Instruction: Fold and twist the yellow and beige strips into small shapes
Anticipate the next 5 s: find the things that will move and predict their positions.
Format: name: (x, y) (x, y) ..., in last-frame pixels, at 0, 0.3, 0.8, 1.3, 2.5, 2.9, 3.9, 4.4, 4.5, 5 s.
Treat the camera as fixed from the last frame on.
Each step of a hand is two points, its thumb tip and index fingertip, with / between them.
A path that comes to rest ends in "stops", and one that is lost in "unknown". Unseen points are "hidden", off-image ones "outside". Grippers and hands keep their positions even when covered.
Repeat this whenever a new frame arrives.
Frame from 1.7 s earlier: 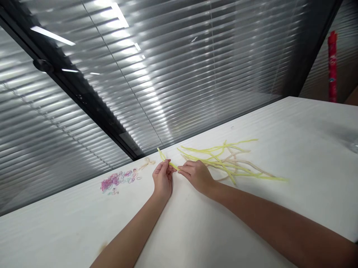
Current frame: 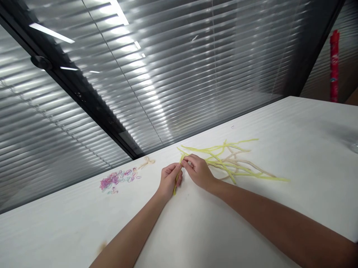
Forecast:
yellow pipe cleaner strip: (180, 168) (181, 165) (179, 174) (179, 176) (174, 165) (172, 164) (179, 164) (181, 163) stops
left hand: (181, 164)/(184, 171) (181, 164)/(182, 176) (182, 165)/(186, 173) (182, 166)/(185, 175) (166, 157)/(167, 159) (164, 159)/(165, 161) (179, 160)/(178, 162) (184, 164)/(187, 163) (185, 165)/(188, 164) (187, 166)/(191, 168)
right hand: (184, 161)/(183, 167) (185, 161)/(183, 165) (185, 161)/(185, 164) (186, 162)/(185, 164) (181, 164)/(181, 163) (181, 166)/(180, 163) (189, 156)/(188, 149) (186, 160)/(183, 158) stops

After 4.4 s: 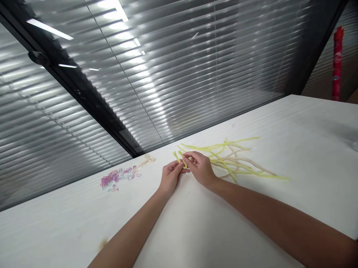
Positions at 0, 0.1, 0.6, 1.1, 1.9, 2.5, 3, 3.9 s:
left hand: (185, 163)/(187, 161) (185, 163)/(189, 162) (187, 164)/(191, 167) (187, 166)/(190, 172) (187, 166)/(188, 177) (187, 167)/(186, 178) (186, 166)/(187, 176) (188, 166)/(191, 172)

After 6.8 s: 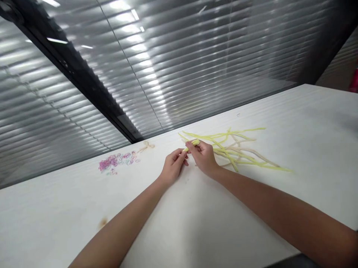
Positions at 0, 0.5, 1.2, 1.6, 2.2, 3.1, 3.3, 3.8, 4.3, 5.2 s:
yellow pipe cleaner strip: (191, 145) (185, 164) (182, 173) (183, 170) (182, 173) (181, 177) (181, 178) (182, 175) stops
left hand: (186, 151)/(189, 153) (164, 141)/(175, 144) (165, 140)/(178, 146) (163, 140)/(178, 146) (163, 140)/(177, 146) (164, 140)/(178, 146) stops
right hand: (188, 143)/(189, 150) (178, 168)/(182, 173) (176, 178)/(180, 181) (178, 173)/(181, 176) (177, 176)/(178, 176) (176, 180)/(176, 181) (176, 182)/(176, 183) (177, 177)/(177, 179) stops

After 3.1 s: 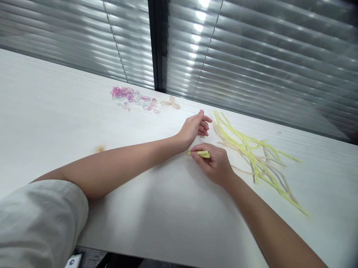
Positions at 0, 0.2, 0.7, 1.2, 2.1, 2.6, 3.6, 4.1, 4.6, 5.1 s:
right hand: (194, 154)/(193, 154) (193, 155)/(191, 155) (196, 151)/(194, 152) (198, 149)/(196, 151) (197, 150)/(195, 152) (200, 148)/(197, 151) (195, 156)/(194, 159) (196, 154)/(195, 158) (201, 149)/(199, 154) (195, 154)/(193, 157)

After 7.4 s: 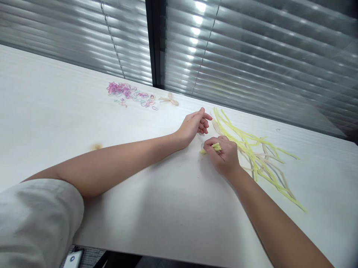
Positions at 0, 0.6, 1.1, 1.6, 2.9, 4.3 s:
right hand: (208, 145)/(205, 151) (206, 139)/(204, 142) (207, 139)/(205, 142) (207, 139)/(205, 142) (208, 141)/(206, 146) (209, 142)/(208, 150)

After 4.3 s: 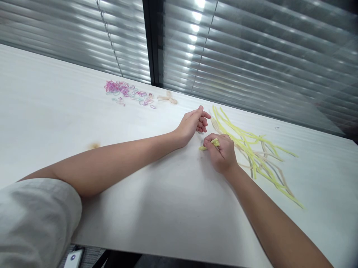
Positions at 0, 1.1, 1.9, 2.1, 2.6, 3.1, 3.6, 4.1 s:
yellow pipe cleaner strip: (213, 143) (212, 137) (216, 135) (218, 135) (216, 136) (217, 137) (217, 137) (223, 136)
right hand: (207, 141)/(206, 149) (206, 135)/(204, 137) (213, 133)/(209, 136) (214, 132)/(210, 137) (211, 135)/(208, 139) (211, 134)/(208, 139) (214, 135)/(209, 140) (219, 134)/(215, 138)

